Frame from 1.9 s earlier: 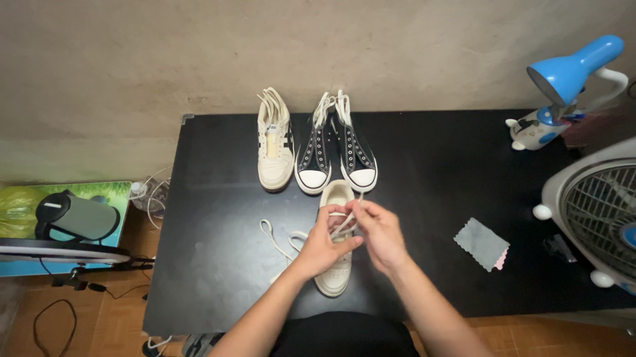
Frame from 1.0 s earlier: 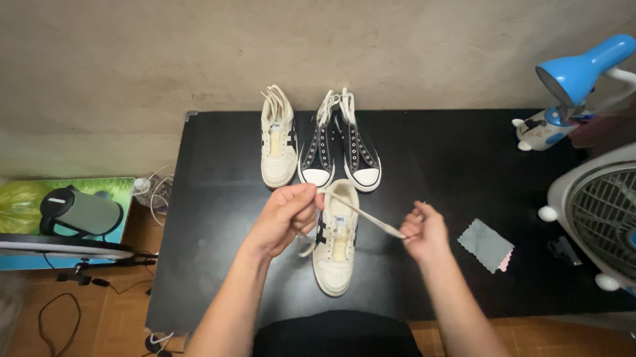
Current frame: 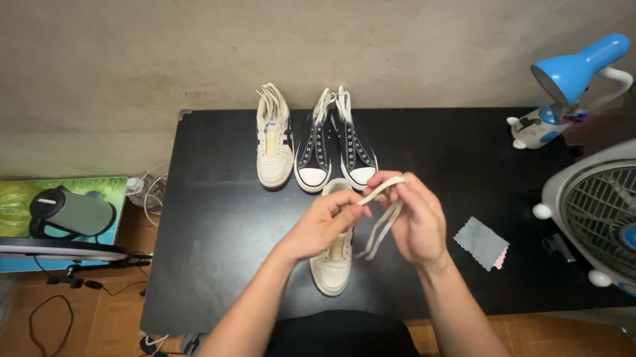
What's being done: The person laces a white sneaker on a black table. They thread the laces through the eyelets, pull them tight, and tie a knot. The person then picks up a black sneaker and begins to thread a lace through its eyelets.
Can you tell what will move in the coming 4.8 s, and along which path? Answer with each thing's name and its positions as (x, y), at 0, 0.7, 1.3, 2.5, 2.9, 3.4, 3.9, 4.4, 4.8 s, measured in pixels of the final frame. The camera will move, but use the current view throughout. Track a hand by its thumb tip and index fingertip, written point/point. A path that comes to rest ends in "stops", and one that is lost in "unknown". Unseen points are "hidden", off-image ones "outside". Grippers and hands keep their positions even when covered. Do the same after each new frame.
off-white shoelace: (383, 193) (398, 200) (368, 199) (346, 206) (341, 220) (347, 231) (353, 197) (365, 193) (347, 191)
left hand: (362, 210)/(366, 218) (375, 217)/(382, 220) (354, 205)/(350, 193) (341, 202)/(342, 189) (327, 213)/(340, 203) (340, 240)/(335, 234) (339, 211)/(340, 220) (348, 217)/(344, 213) (346, 241)/(341, 223)
right hand: (405, 184)/(389, 192) (420, 173)/(412, 186) (413, 192)/(408, 198) (347, 231)/(342, 235) (351, 236)/(350, 244) (356, 239)/(353, 244) (368, 206)/(364, 196) (361, 196)/(362, 204) (346, 194)/(353, 202)

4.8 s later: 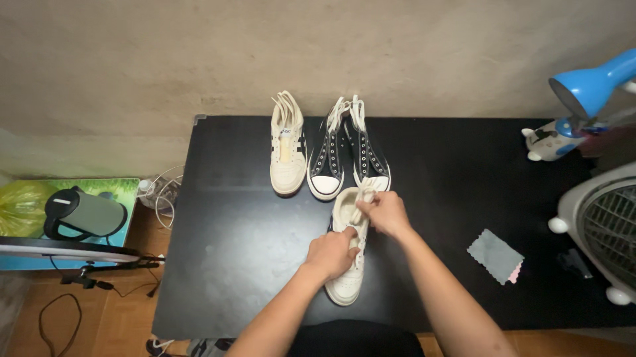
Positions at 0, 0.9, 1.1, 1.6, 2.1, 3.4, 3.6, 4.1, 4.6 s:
white sneaker with black stripes: (348, 248) (349, 249) (348, 249) (345, 248) (317, 237) (238, 143) (246, 139) (247, 139) (253, 146)
off-white shoelace: (361, 199) (354, 202) (352, 202) (350, 205) (319, 191) (233, 112) (243, 106) (242, 106) (249, 109)
black canvas sneaker with white toe cap: (369, 158) (369, 158) (369, 158) (369, 158) (369, 158) (357, 140) (361, 142) (361, 146) (375, 152)
white flat shoelace: (358, 113) (358, 113) (358, 113) (358, 113) (358, 113) (349, 103) (354, 104) (354, 106) (375, 107)
left hand: (359, 251)/(354, 232) (364, 253)/(345, 230) (361, 249)/(351, 233) (346, 239)/(344, 235) (315, 226)/(313, 223) (254, 161)/(219, 144) (262, 157)/(227, 138) (263, 151)/(226, 137) (324, 144)/(314, 122)
right hand: (360, 203)/(366, 211) (350, 213)/(359, 217) (347, 218)/(355, 214) (359, 199)/(365, 204) (335, 208)/(334, 212) (339, 155)/(355, 136) (341, 161)/(369, 137) (348, 167)/(382, 142) (362, 174)/(398, 149)

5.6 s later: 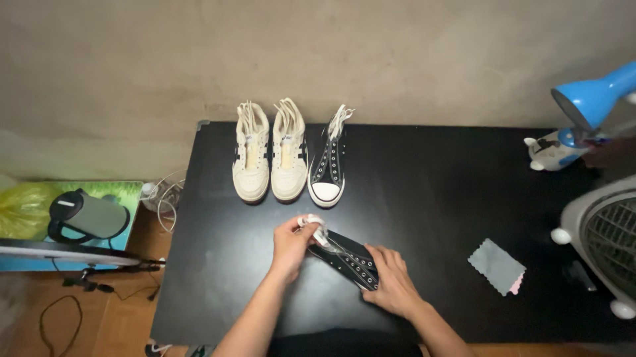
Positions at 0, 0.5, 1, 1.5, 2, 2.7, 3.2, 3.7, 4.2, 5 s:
white flat shoelace: (316, 228) (340, 235) (365, 223) (360, 227) (351, 232) (334, 226) (331, 228) (337, 229) (353, 199) (363, 204)
left hand: (316, 224)/(320, 220) (323, 219)/(334, 217) (329, 219)/(342, 218) (309, 217)/(313, 210) (277, 226)/(275, 228) (231, 204)/(232, 200) (225, 205)/(221, 204) (247, 211)/(242, 206) (254, 161)/(253, 153) (379, 283)/(379, 276)
right hand: (366, 294)/(368, 244) (355, 282)/(360, 239) (391, 231)/(383, 232) (411, 239)/(406, 228) (427, 231)/(423, 239) (420, 230)/(409, 234) (418, 250)/(410, 258) (415, 238)/(413, 247) (448, 235)/(442, 238) (422, 233)/(421, 234)

